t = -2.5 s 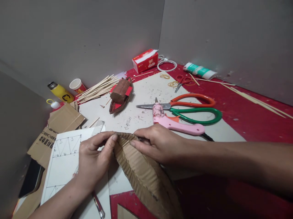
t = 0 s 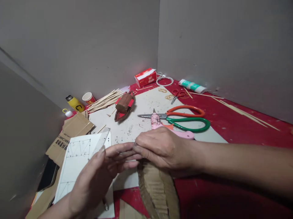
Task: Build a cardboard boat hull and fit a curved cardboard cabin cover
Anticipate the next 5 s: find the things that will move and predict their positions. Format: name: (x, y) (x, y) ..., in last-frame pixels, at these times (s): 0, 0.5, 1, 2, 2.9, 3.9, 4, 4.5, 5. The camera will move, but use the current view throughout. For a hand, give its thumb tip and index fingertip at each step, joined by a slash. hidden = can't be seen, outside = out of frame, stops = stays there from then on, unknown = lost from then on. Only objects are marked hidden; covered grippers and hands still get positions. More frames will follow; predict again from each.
cardboard boat hull: (157, 190) (157, 190) (157, 190) (143, 193) (136, 171) (111, 164) (106, 162) (101, 164) (116, 158)
left hand: (105, 148)/(134, 145) (99, 141)/(110, 135) (102, 166)/(94, 152) (119, 161)/(125, 166) (107, 146)/(127, 142) (98, 146)/(116, 143) (93, 147)/(112, 141) (85, 149)/(100, 140) (97, 149)/(117, 150)
right hand: (136, 149)/(146, 156) (134, 135)/(142, 141) (133, 147)/(134, 147) unknown

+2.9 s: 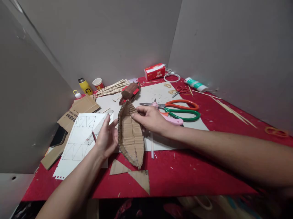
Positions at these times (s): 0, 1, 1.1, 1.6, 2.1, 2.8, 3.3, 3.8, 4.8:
cardboard boat hull: (131, 134) (112, 127) (109, 126) (105, 127) (117, 122) (116, 136) (117, 138) (114, 112) (128, 141)
left hand: (112, 114)/(127, 117) (104, 115)/(119, 115) (100, 115)/(115, 113) (94, 116)/(107, 111) (102, 118)/(119, 121) (107, 123)/(115, 126) (110, 128)/(116, 136) (93, 113)/(107, 110) (118, 119)/(132, 118)
right hand: (131, 116)/(132, 119) (135, 117)/(129, 114) (134, 121)/(127, 118) (124, 135)/(119, 124) (122, 132)/(119, 131) (122, 137)/(124, 144) (119, 142)/(127, 151) (127, 138)/(116, 138) (125, 126)/(123, 121)

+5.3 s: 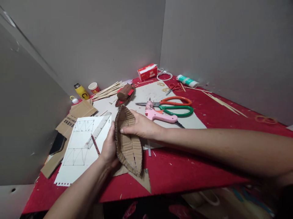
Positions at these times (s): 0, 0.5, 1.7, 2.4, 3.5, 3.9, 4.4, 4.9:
cardboard boat hull: (128, 141) (114, 130) (117, 131) (120, 114) (124, 119) stops
left hand: (116, 121)/(127, 118) (102, 118)/(116, 115) (105, 121)/(119, 117) (92, 121)/(97, 120) (105, 123)/(102, 117) (115, 128)/(116, 120) (112, 127)/(118, 122) (112, 128)/(120, 123)
right hand: (121, 131)/(120, 117) (121, 115)/(121, 112) (119, 162)/(116, 143) (124, 127)/(125, 127) (126, 160)/(114, 161) (121, 135)/(117, 134) (122, 134)/(122, 138) (122, 137)/(127, 142)

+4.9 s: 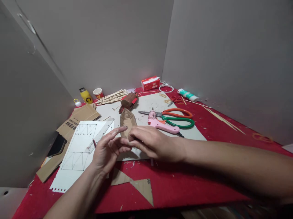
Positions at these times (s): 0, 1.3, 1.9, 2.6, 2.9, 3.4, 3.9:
left hand: (119, 133)/(126, 129) (90, 120)/(90, 129) (131, 159)/(175, 178) (142, 189)/(195, 218) (148, 189)/outside (185, 212)/outside unknown
right hand: (129, 143)/(134, 148) (159, 182)/(142, 186) (177, 187)/(172, 185) outside outside unknown

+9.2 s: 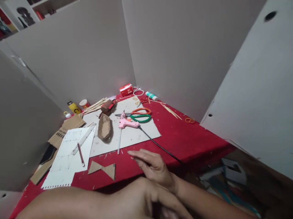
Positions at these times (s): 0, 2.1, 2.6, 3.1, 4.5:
right hand: (137, 159)/(128, 153) (131, 161)/(127, 142) (139, 174)/(126, 142) (148, 143)/(142, 135) (123, 149)/(122, 149)

